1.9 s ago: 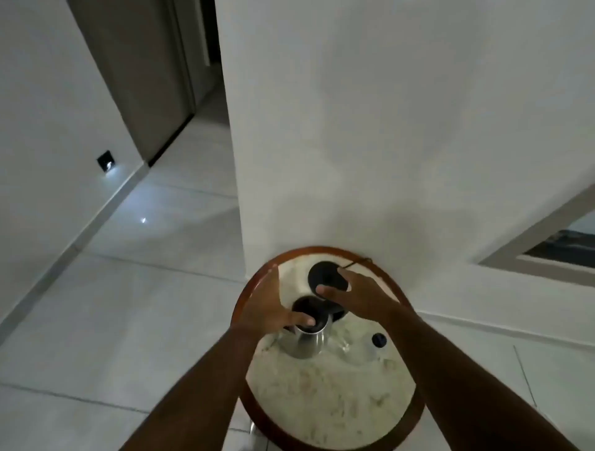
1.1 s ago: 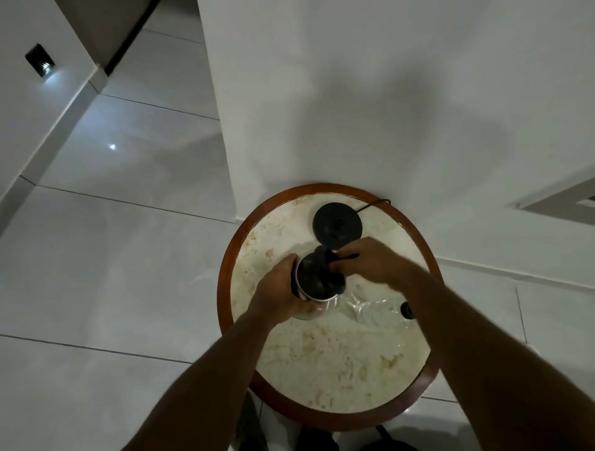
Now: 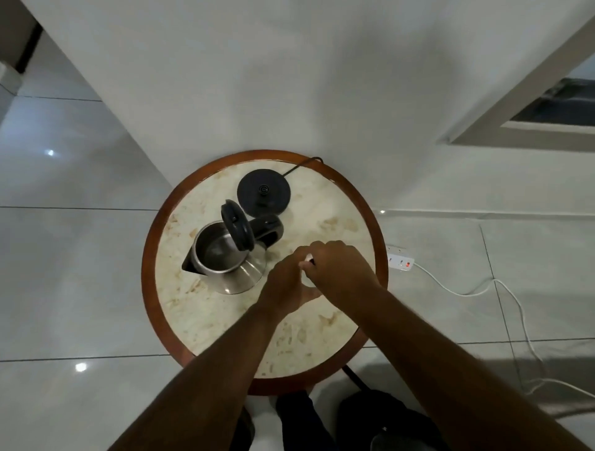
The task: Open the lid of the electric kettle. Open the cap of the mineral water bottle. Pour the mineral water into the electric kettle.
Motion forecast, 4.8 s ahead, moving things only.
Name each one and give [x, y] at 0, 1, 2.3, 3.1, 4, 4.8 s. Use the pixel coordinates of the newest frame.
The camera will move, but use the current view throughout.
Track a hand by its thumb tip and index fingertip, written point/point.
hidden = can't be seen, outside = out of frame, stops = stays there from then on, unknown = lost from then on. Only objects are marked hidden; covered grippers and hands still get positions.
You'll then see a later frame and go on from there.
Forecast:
clear plastic water bottle: [308, 278] [311, 275] [257, 308] [259, 324] [251, 325] [306, 277]
dark bottle cap: [312, 261] [336, 280] [315, 289] [315, 289] [315, 289] [333, 285]
left hand: [327, 286]/[318, 263] [327, 290]/[310, 252] [228, 270]/[206, 229] [219, 273]/[203, 234] [237, 308]/[237, 300] [324, 288]/[306, 263]
right hand: [305, 259]/[310, 256] [338, 281]/[336, 282] [247, 319]/[259, 297] [246, 320]/[261, 309] [248, 331]/[260, 317] [327, 295]/[329, 271]

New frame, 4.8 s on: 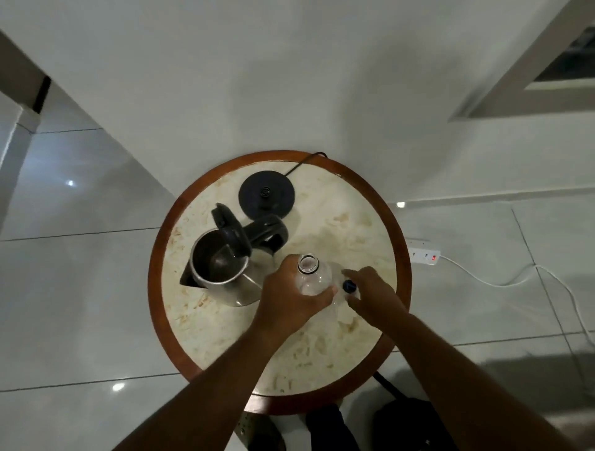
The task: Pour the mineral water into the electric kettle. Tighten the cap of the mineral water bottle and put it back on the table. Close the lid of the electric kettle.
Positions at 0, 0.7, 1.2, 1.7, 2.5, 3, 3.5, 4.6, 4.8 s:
stainless steel electric kettle: [229, 264] [229, 264] [229, 264] [229, 264] [231, 266] [234, 262] [239, 207] [267, 177] [267, 177]
clear plastic water bottle: [312, 279] [343, 275] stops
dark bottle cap: [350, 286] [356, 259] [352, 264] [354, 264] stops
left hand: [338, 291]/[315, 264] [371, 280]/[360, 249] [361, 285]/[352, 256] [358, 286]/[350, 255] [237, 288]/[209, 246] [238, 286]/[213, 239] [234, 220]/[218, 166] [259, 155]/[245, 131] [259, 155]/[245, 130]
right hand: [345, 298]/[345, 272] [349, 265]/[338, 245] [347, 273]/[343, 254] [341, 270]/[352, 252] [215, 260]/[240, 214] [235, 278]/[244, 231] [275, 202]/[275, 195] [297, 171]/[320, 137] [296, 171]/[311, 139]

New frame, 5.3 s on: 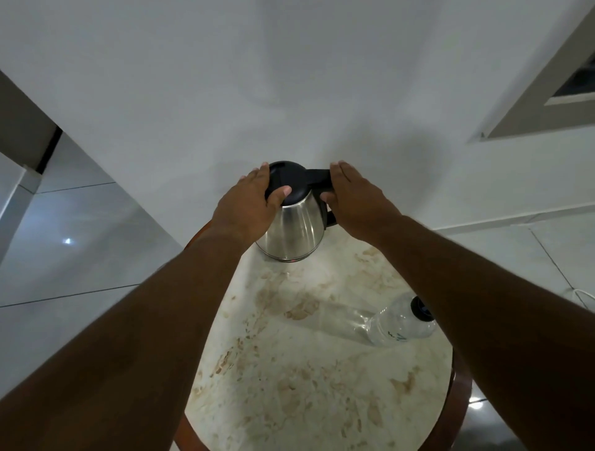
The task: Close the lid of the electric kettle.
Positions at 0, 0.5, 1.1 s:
left hand: [284, 184]/[264, 160] [282, 186]/[265, 163] [269, 193]/[257, 170]
right hand: [325, 191]/[334, 163] [324, 193]/[335, 161] [317, 201]/[337, 159]

